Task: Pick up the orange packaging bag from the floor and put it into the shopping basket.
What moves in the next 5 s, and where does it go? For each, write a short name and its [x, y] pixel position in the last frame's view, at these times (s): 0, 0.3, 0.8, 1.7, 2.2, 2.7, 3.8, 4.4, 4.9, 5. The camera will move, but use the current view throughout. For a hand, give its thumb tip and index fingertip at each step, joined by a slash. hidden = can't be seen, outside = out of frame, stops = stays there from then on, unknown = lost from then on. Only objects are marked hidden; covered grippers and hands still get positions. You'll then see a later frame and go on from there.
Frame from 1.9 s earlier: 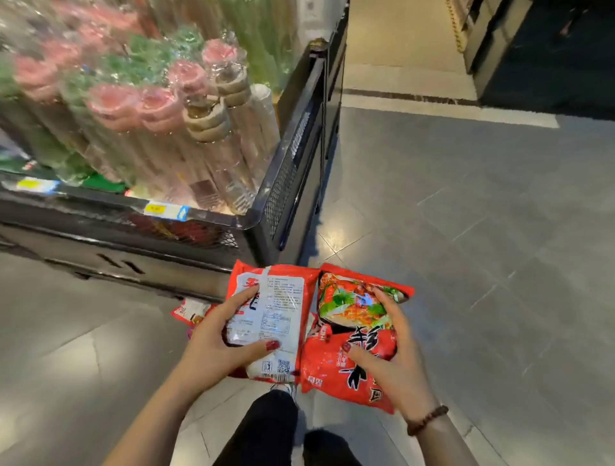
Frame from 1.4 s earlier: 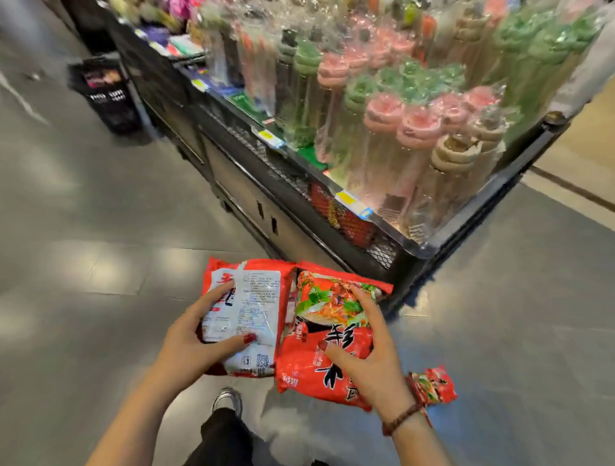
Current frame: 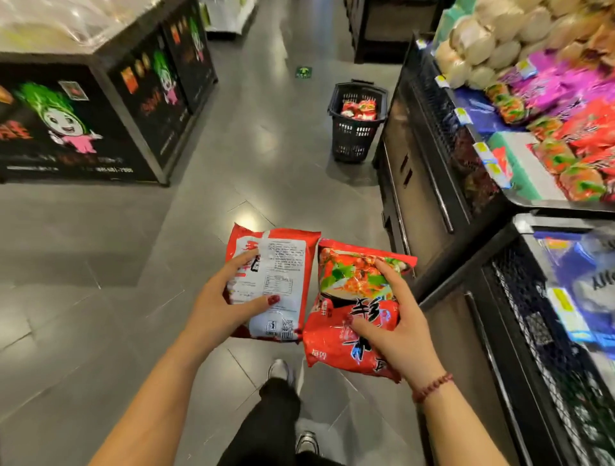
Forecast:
orange noodle bag, white label side up: [271, 284] [281, 185] [304, 100] [334, 42] [346, 43] [352, 69] [346, 112] [349, 92] stops
orange noodle bag, picture side up: [357, 307] [345, 193] [350, 103] [364, 46] [373, 41] [373, 70] [365, 115] [364, 105] stops
left hand: [272, 303]/[259, 255] [283, 195]/[273, 164] [306, 105]/[298, 85] [336, 44]/[331, 33] [348, 43]/[344, 37] [354, 68]/[351, 64] [352, 114]/[352, 110] [359, 55]/[362, 58] [379, 32]/[385, 39] [379, 32]/[387, 39]
right hand: [349, 319]/[376, 264] [340, 203]/[360, 161] [345, 110]/[359, 82] [361, 48]/[370, 34] [371, 45]/[379, 30] [370, 71]/[377, 63] [356, 115]/[361, 112] [369, 66]/[375, 67] [379, 41]/[390, 44] [377, 42]/[389, 46]

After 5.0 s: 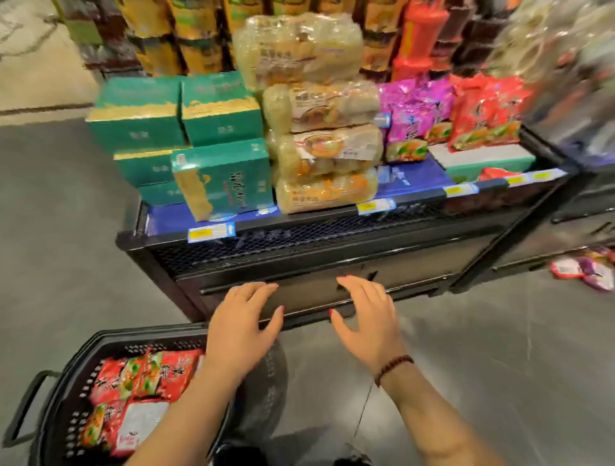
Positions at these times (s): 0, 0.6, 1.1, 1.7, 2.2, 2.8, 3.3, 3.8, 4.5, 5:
left hand: [281, 309]/[275, 291] [547, 319]/[549, 299] outside outside outside outside outside outside outside outside
right hand: [334, 310]/[337, 281] outside outside outside outside outside outside outside outside outside

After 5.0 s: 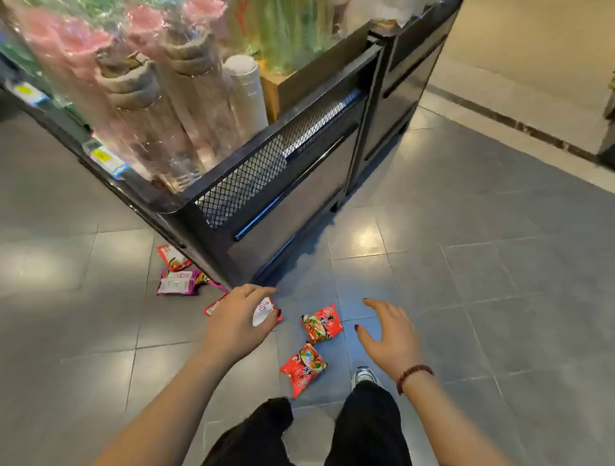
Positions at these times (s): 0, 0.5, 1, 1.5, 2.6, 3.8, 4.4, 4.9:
orange noodle bag, picture side up: [304, 368] [304, 368] [304, 368] [295, 364] outside outside outside outside
orange noodle bag, picture side up: [322, 324] [322, 324] [320, 323] [321, 333] [198, 398] outside outside outside
left hand: [278, 310]/[276, 288] [294, 356]/[279, 349] [313, 359]/[298, 366] [303, 359]/[284, 363] outside outside outside outside
right hand: [359, 325]/[364, 300] [343, 328]/[336, 312] [327, 326]/[315, 316] [325, 343]/[309, 323] [174, 420]/[156, 375] outside outside outside

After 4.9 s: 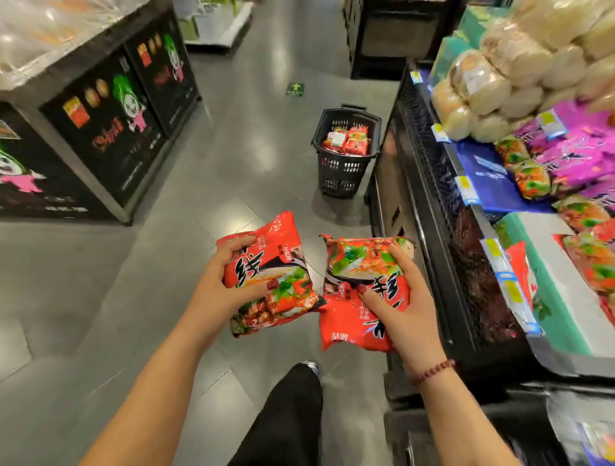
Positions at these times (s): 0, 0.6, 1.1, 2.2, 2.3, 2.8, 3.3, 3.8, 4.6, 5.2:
orange noodle bag, picture side up: [269, 275] [317, 125] [326, 83] [336, 127] [334, 136] [333, 150] [332, 152] [343, 91] hidden hidden
orange noodle bag, picture side up: [365, 291] [371, 134] [363, 81] [355, 129] [353, 137] [352, 149] [352, 154] [356, 90] hidden hidden
left hand: [272, 290]/[256, 239] [322, 127]/[310, 109] [328, 85]/[322, 67] [337, 127]/[336, 120] [336, 136]/[336, 128] [336, 152]/[336, 141] [336, 155]/[340, 145] [356, 87]/[363, 84] [366, 100]/[386, 111] [314, 214]/[331, 236]
right hand: [361, 293]/[387, 248] [367, 135]/[384, 114] [360, 81]/[371, 70] [354, 131]/[360, 125] [352, 140]/[357, 132] [346, 155]/[353, 145] [346, 158]/[350, 149] [365, 94]/[376, 91] [357, 117]/[374, 125] [260, 239]/[254, 258]

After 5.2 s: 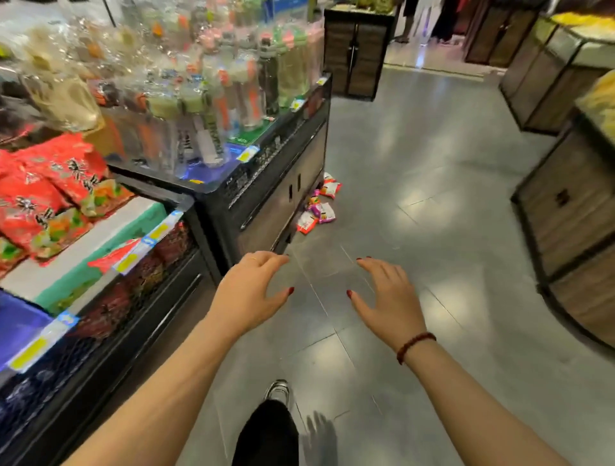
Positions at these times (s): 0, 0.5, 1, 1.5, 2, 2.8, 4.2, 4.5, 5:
left hand: [291, 288]/[286, 260] [309, 184]/[311, 166] [350, 136]/[348, 129] [360, 109]/[358, 102] [367, 88]/[359, 93] [350, 88]/[345, 88] [335, 172]/[329, 178] [335, 179]/[328, 183] [340, 168]/[334, 173]
right hand: [349, 293]/[357, 264] [356, 186]/[365, 170] [381, 139]/[386, 128] [386, 108]/[387, 100] [388, 92]/[388, 88] [360, 83]/[354, 81] [328, 172]/[319, 171] [325, 178]/[317, 173] [334, 164]/[329, 166]

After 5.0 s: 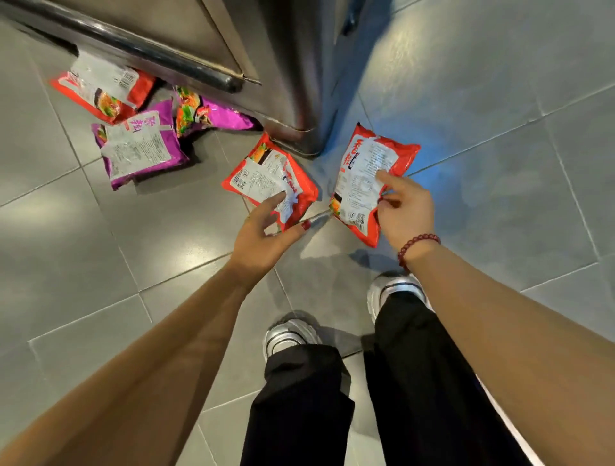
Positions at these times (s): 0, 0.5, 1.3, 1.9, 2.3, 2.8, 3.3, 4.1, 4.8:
orange noodle bag, white label side up: [369, 183] [261, 235] [192, 319] hidden hidden hidden hidden hidden hidden
orange noodle bag, white label side up: [271, 181] [271, 181] [237, 237] hidden hidden hidden hidden hidden hidden
left hand: [305, 219]/[288, 190] [254, 250]/[226, 207] [181, 336]/[143, 326] unknown
right hand: [386, 203]/[376, 178] [301, 241]/[278, 204] [244, 257]/[229, 208] unknown

